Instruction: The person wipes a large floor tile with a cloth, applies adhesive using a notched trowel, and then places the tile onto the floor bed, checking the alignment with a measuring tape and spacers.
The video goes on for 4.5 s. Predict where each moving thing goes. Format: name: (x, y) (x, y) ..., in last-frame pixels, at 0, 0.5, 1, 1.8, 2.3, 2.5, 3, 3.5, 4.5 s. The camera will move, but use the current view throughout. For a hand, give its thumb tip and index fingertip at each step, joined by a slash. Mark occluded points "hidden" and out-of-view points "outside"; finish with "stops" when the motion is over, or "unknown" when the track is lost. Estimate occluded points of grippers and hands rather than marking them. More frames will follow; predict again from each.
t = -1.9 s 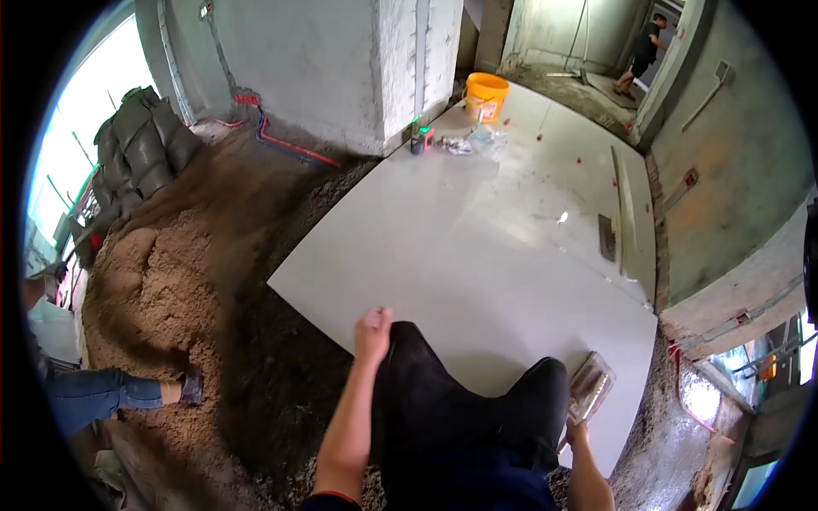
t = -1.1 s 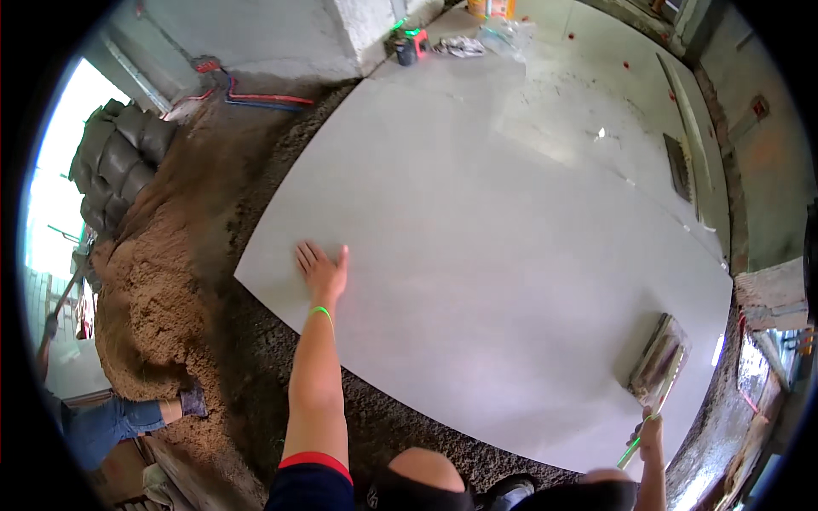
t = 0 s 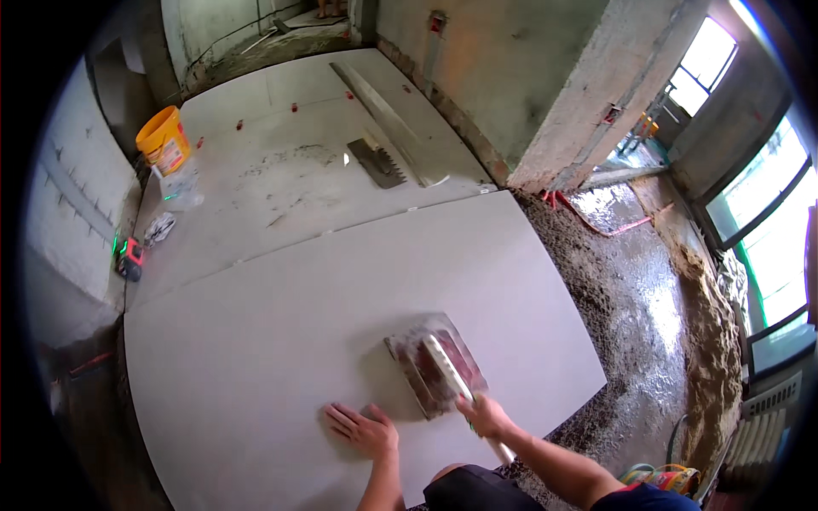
rubber tile beater with white handle: (437, 365) (493, 311) (509, 271) (521, 362) (465, 353) (453, 306) (364, 361) (271, 385) (196, 361)
left hand: (372, 410)/(336, 404) (378, 403)/(338, 396) (391, 398)/(350, 391) (381, 396)/(346, 389) (374, 395)/(332, 381) (320, 423)/(277, 396) (257, 502)/outside (248, 488)/(234, 503) (207, 461)/(202, 483)
right hand: (459, 400)/(467, 412) (513, 331)/(514, 351) (531, 277)/(530, 304) (559, 389)/(562, 411) (512, 379)/(514, 395) (485, 316)/(491, 344) (395, 363)/(417, 376) (290, 382)/(314, 387) (210, 356)/(228, 362)

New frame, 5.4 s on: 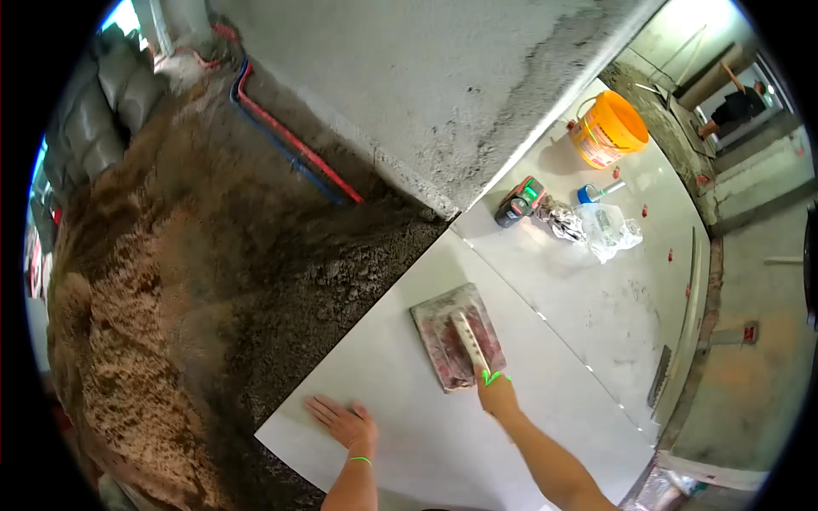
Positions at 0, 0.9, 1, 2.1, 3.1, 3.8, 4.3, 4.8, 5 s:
rubber tile beater with white handle: (458, 337) hidden hidden outside (653, 510) (544, 432) (527, 406) (512, 407) (531, 379)
left hand: (354, 403)/(316, 398) (476, 475)/(444, 461) (470, 479)/(437, 467) (412, 472)/(381, 468) (385, 459)/(347, 452) (410, 449)/(373, 438) (410, 439)/(370, 426) unknown
right hand: (484, 372)/(492, 389) outside outside outside outside (560, 461)/(549, 462) (536, 444)/(531, 441) (527, 438)/(524, 438) (547, 436)/(534, 445)

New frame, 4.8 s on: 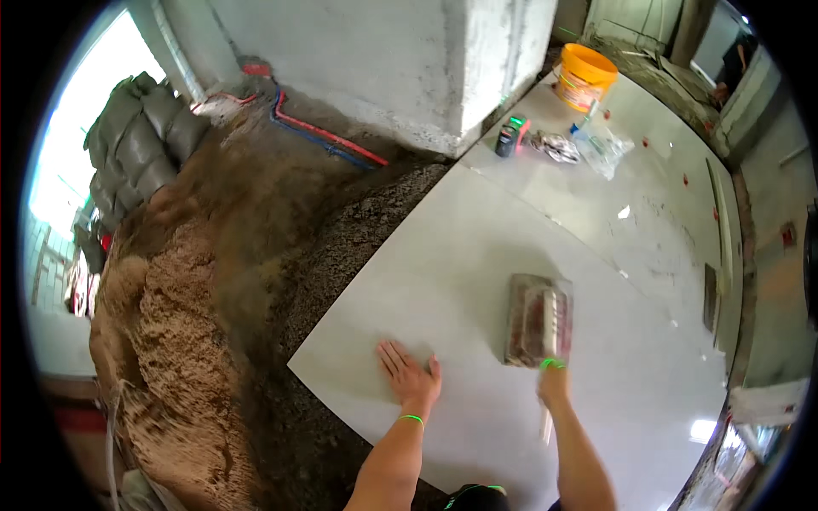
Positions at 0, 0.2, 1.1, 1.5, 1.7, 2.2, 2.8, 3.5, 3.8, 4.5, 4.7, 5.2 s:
rubber tile beater with white handle: (539, 321) (529, 241) (494, 268) (480, 267) (478, 266) (730, 443) (588, 376) (578, 359) (662, 339) (515, 310) (537, 244) (464, 278)
right hand: (563, 353)/(562, 359) (566, 304)/(560, 329) (519, 278)/(518, 301) (498, 291)/(501, 313) (498, 290)/(508, 301) (716, 492)/(704, 491) (588, 409)/(578, 422) (591, 386)/(582, 399) (655, 422)/(633, 438) (537, 334)/(538, 357) (582, 287)/(574, 320) (479, 295)/(492, 328)

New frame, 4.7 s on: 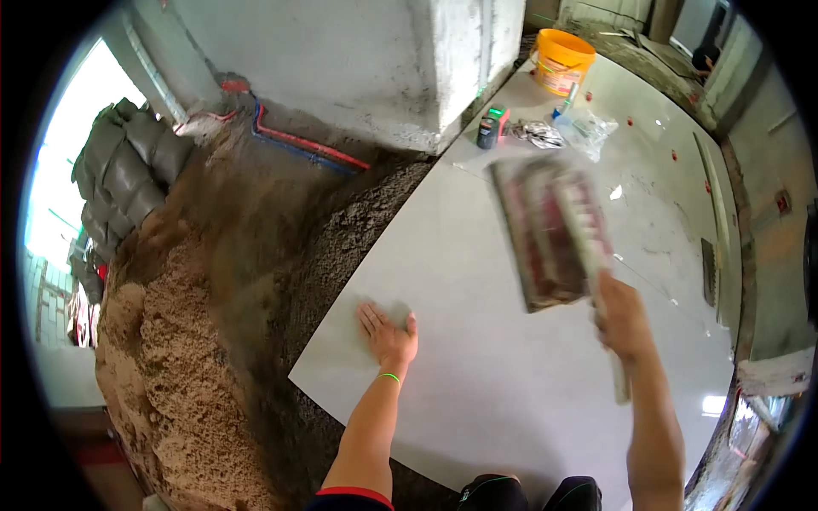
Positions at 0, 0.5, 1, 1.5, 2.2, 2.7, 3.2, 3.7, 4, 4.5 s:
rubber tile beater with white handle: (552, 231) (478, 268) (641, 395) hidden (641, 406) (742, 468) (636, 376) (677, 440) (653, 414) (588, 350)
right hand: (601, 276)/(594, 310) (495, 287)/(510, 320) (633, 423)/(624, 437) unknown

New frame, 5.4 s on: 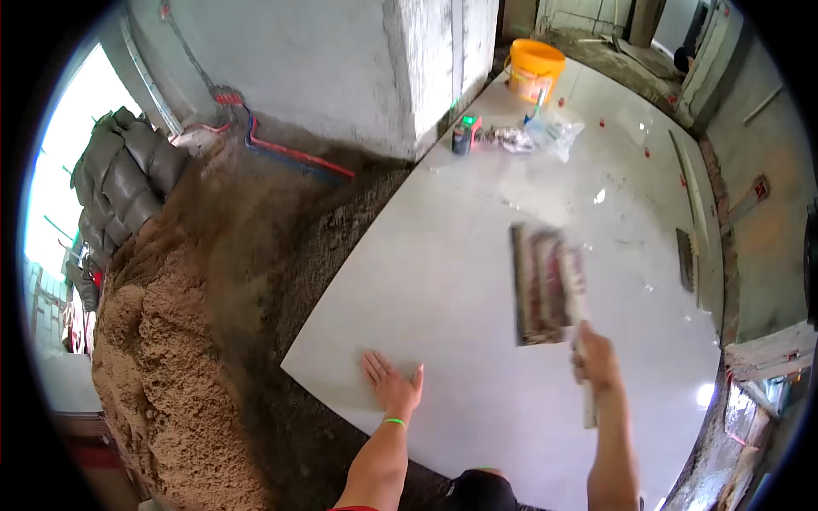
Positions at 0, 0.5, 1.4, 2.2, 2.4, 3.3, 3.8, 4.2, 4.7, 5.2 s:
rubber tile beater with white handle: (547, 284) (486, 264) (478, 286) (452, 292) stops
blue round base with upright ruler: (530, 120) (530, 120) (530, 120) (530, 120) (530, 120) (530, 120) (530, 120) (530, 120) (541, 102) (693, 342)
left hand: (424, 367)/(379, 353) (426, 365)/(382, 351) (431, 357)/(388, 343) (391, 356)/(362, 340) (382, 360)/(359, 341) (506, 262)/(480, 245) (478, 216)/(438, 223) (478, 221)/(440, 228) (483, 213)/(447, 218) (470, 225)/(455, 212)
right hand: (596, 326)/(585, 351) (530, 281)/(535, 306) (508, 311)/(513, 335) (547, 349)/(558, 333) (619, 352)/(640, 338) (615, 358)/(629, 339) (608, 323)/(620, 298) (590, 183)/(592, 176) (566, 86)/(567, 96) (729, 356)/(727, 353)

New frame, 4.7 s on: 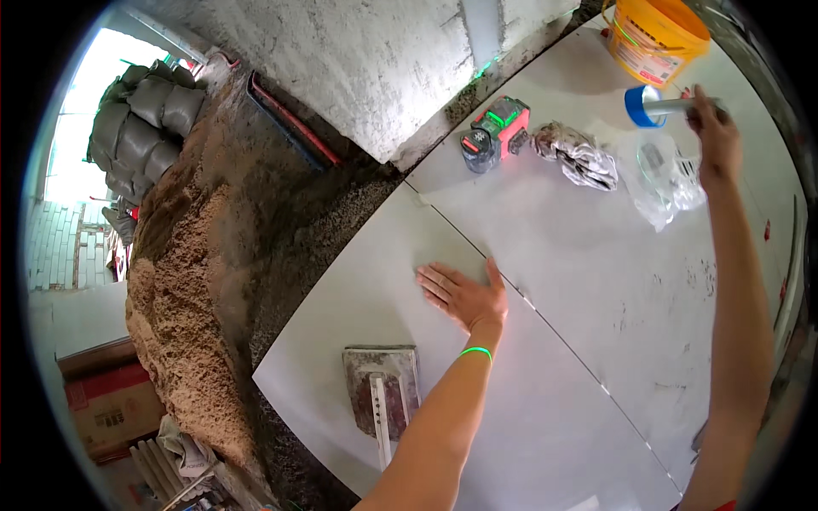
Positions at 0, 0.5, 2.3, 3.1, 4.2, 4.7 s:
blue round base with upright ruler: (645, 107) (641, 509) outside (321, 437) (284, 367) (282, 371)
left hand: (488, 262)/(430, 264) (475, 258)/(457, 237) (453, 474)/(455, 450) (336, 454)/(315, 428) (302, 376)/(269, 371) (336, 410)/(312, 399)
right hand: (699, 95)/(694, 109) outside outside (457, 480)/(470, 473) (466, 461)/(485, 455) (424, 421)/(434, 407)

